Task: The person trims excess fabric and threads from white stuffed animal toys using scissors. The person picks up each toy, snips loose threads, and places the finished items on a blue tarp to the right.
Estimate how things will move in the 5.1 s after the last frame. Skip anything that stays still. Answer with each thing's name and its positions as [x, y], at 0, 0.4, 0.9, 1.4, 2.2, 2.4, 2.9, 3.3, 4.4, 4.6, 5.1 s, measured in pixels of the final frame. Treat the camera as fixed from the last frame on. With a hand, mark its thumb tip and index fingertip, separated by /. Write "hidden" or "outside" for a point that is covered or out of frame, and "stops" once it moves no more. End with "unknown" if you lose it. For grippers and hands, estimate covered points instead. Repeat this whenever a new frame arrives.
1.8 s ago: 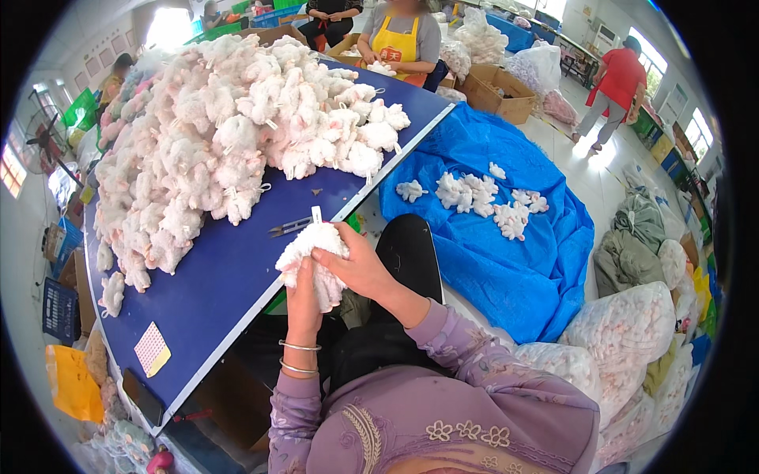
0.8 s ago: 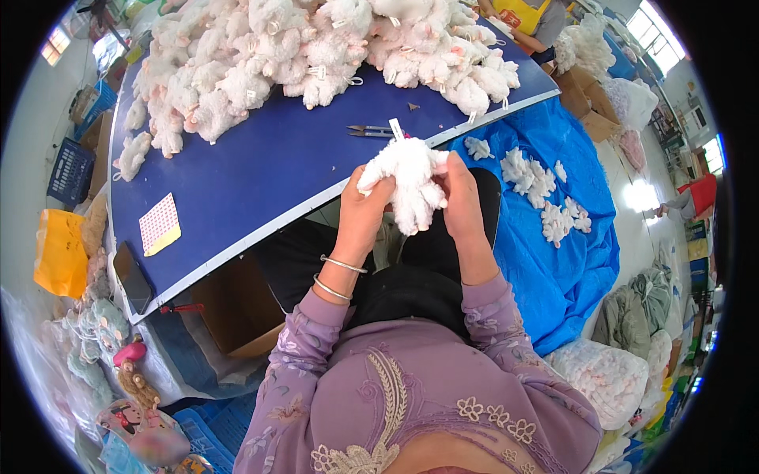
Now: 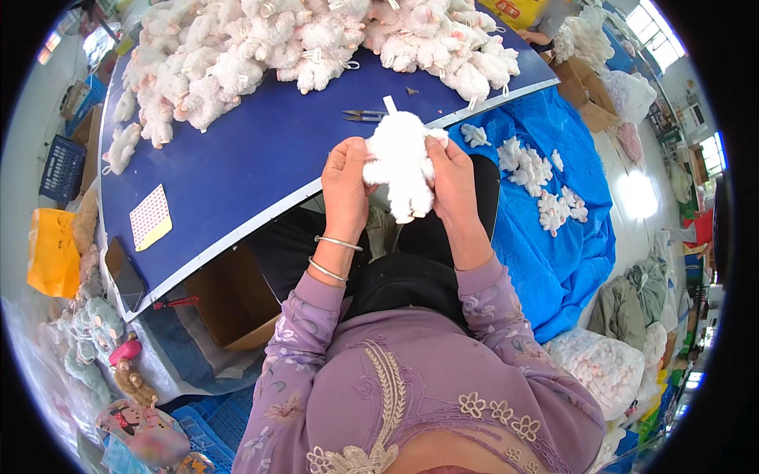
white plush toy: [402, 162] [409, 140] [552, 96] hidden hidden hidden hidden hidden hidden hidden hidden
white plush toy: hidden hidden hidden hidden hidden outside [242, 12] [351, 123] [398, 148] [395, 134] [398, 166]
white plush toy: hidden hidden [203, 100] [212, 111] [228, 134] stops
left hand: [354, 144]/[366, 142] [415, 182]/[423, 200] [352, 154]/[347, 155] [257, 113]/[249, 119] [291, 88]/[281, 85] [292, 14]/outside [245, 29]/[228, 16] [315, 128]/[326, 111] [366, 154]/[361, 148] [393, 161]/[379, 134] [383, 155]/[392, 142]
right hand: [429, 139]/[416, 135] [439, 133]/[430, 130] [561, 121]/[544, 106] [437, 146]/[426, 152] [665, 311]/[670, 259] [606, 415]/[608, 364] [637, 422]/[652, 403] [450, 144]/[455, 96] [424, 170]/[430, 168] [410, 183]/[421, 172] [434, 145]/[430, 133]

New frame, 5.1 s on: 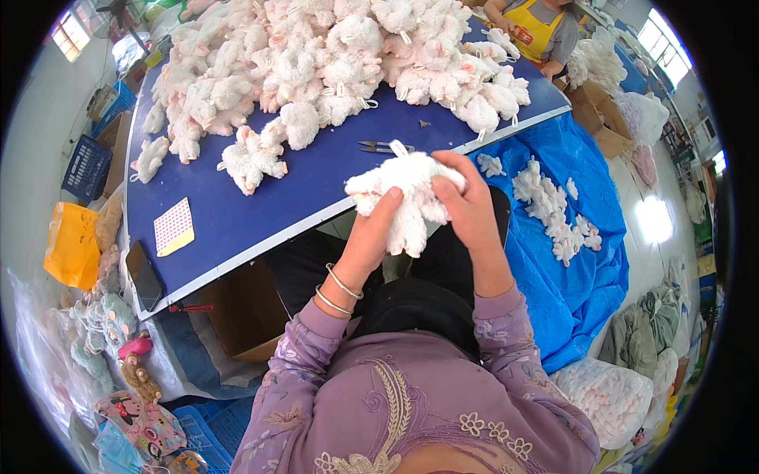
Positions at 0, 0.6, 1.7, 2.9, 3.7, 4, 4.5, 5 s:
white plush toy: [407, 196] [412, 201] [596, 150] hidden hidden hidden hidden hidden
white plush toy: [253, 159] [253, 159] [253, 159] [409, 188] [397, 199] [352, 171] [355, 173] [359, 172]
left hand: [392, 185]/[402, 173] [400, 176]/[406, 180] [317, 170]/[305, 152] [356, 189]/[365, 181] [396, 199]/[404, 188] [371, 167]/[385, 163] stops
right hand: [440, 176]/[437, 164] [438, 171]/[431, 166] [615, 165]/[613, 158] [442, 162]/[425, 156] [414, 171]/[409, 167] [423, 181]/[426, 170] [394, 204]/[403, 189] [402, 205]/[408, 196]

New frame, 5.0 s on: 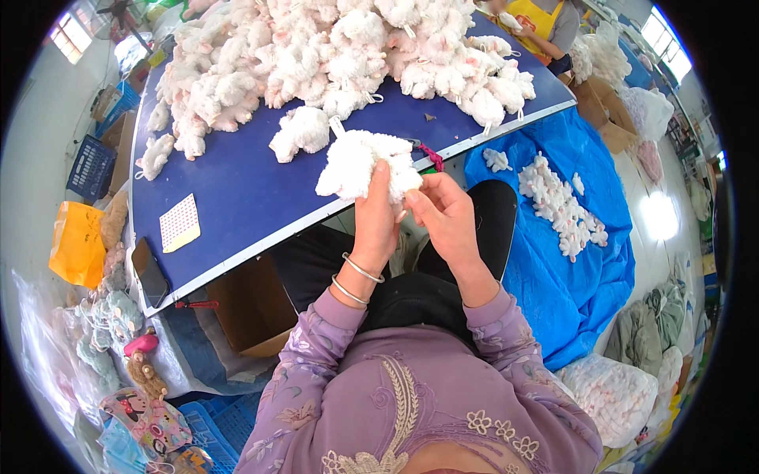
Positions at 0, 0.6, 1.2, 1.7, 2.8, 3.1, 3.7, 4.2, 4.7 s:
white plush toy: [365, 166] [383, 172] [424, 187] [441, 180] [614, 125] [529, 230] stops
white plush toy: [300, 133] [300, 133] [300, 133] [300, 133] [304, 125] [319, 133] [401, 176] [390, 166] [627, 156]
left hand: [379, 163]/[394, 158] [380, 161]/[400, 155] [398, 184]/[433, 204] [430, 225]/[425, 248] [315, 137]/[299, 114] [314, 138]/[311, 132] [367, 161]/[385, 160] [350, 162]/[372, 159] [262, 114]/[255, 108]
right hand: [408, 199]/[414, 189] [416, 236]/[415, 228] [424, 160]/[434, 156] [444, 139]/[453, 149] [557, 158]/[540, 151] [451, 166]/[443, 172] [439, 165]/[432, 156] [451, 171]/[436, 171] [568, 167]/[555, 155]

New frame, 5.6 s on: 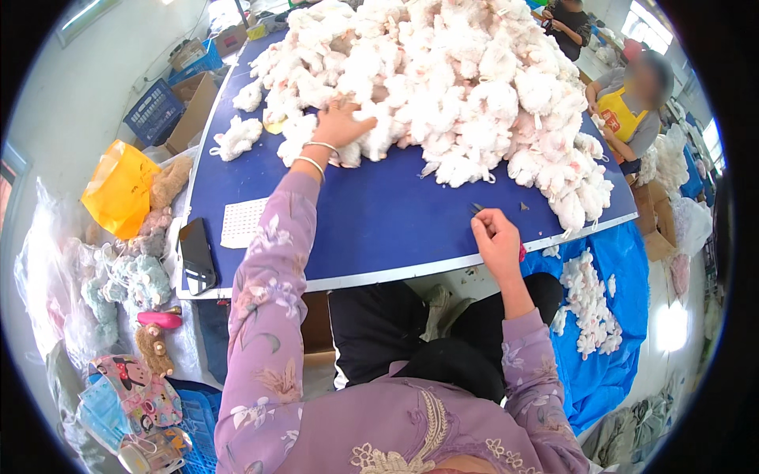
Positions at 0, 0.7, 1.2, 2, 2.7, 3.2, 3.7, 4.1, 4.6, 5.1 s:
white plush toy: hidden hidden hidden [397, 112] [476, 234] [484, 252] [484, 258] [475, 257] [479, 248] [486, 252]
left hand: [374, 124]/[352, 106] [392, 129]/[373, 97] [319, 105]/[301, 95] [420, 159]/[408, 132] [443, 240]/[469, 218] [446, 234]/[452, 240] [483, 268]/[481, 242] [457, 238]/[469, 227] [459, 231]/[470, 223] [477, 247]/[482, 234]
right hand: [475, 221]/[479, 221] [477, 223]/[481, 223] [480, 235]/[484, 236] [463, 240]/[483, 219] [506, 246]/[503, 223] [515, 250]/[507, 236] [556, 262]/[528, 259] [493, 285]/[506, 266] [496, 291]/[510, 281] [506, 291]/[516, 282]

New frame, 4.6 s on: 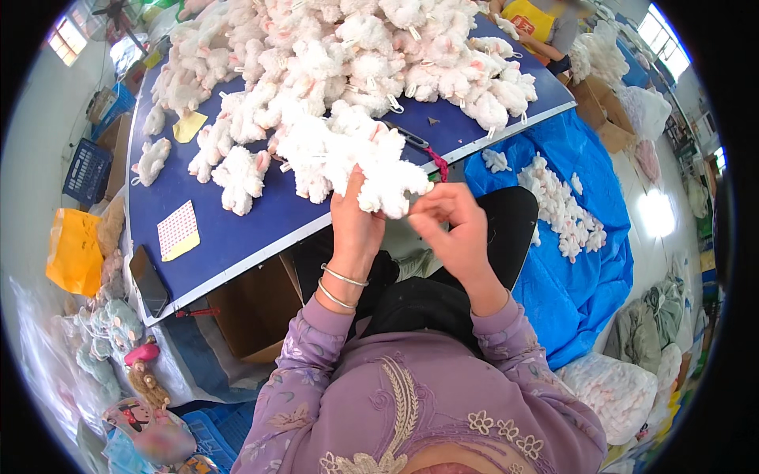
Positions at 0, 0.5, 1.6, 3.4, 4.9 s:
white plush toy: [387, 175] [396, 177] [349, 170] [475, 147] hidden
white plush toy: [308, 154] [308, 154] [308, 154] [308, 154] [371, 152]
left hand: [357, 165]/[370, 154] [381, 174]/[387, 161] [328, 179]/[351, 162] [391, 199]/[369, 156] [349, 141]/[352, 127]
right hand: [416, 212]/[430, 197] [432, 210]/[442, 198] [400, 192]/[403, 177] [503, 173]/[488, 153] [417, 147]/[415, 138]

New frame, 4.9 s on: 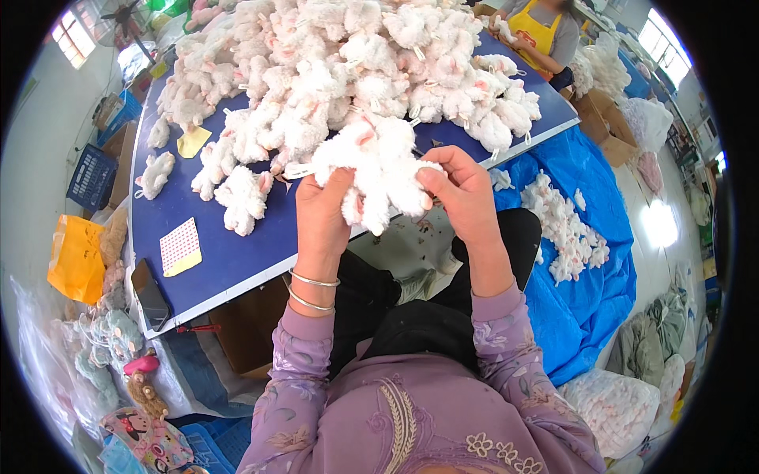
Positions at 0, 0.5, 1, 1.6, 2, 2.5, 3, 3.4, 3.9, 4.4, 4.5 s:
white plush toy: [374, 178] [362, 168] [372, 178] [387, 191] [623, 136] [553, 146] [513, 184] stops
white plush toy: [243, 198] [243, 198] [243, 198] [243, 198] [246, 192] [258, 196] [377, 193] [390, 194] [374, 199] [386, 204] [386, 192]
left hand: [352, 166]/[355, 152] [333, 160]/[343, 142] [347, 170]/[348, 154] [367, 184]/[371, 172] [270, 190]/[252, 175] [250, 205]/[243, 187] [342, 184]/[363, 179] [357, 183]/[374, 180] [390, 213]/[390, 195] [407, 212]/[407, 199] [398, 195]/[409, 198]
right hand: [420, 174]/[418, 164] [431, 185]/[439, 152] [430, 179]/[433, 183] [422, 206]/[422, 198] [567, 178]/[542, 154] [413, 227]/[406, 221] [434, 189]/[432, 209] [403, 205]/[393, 203] [403, 229]/[401, 212] [440, 211]/[432, 210] [451, 212]/[441, 210]

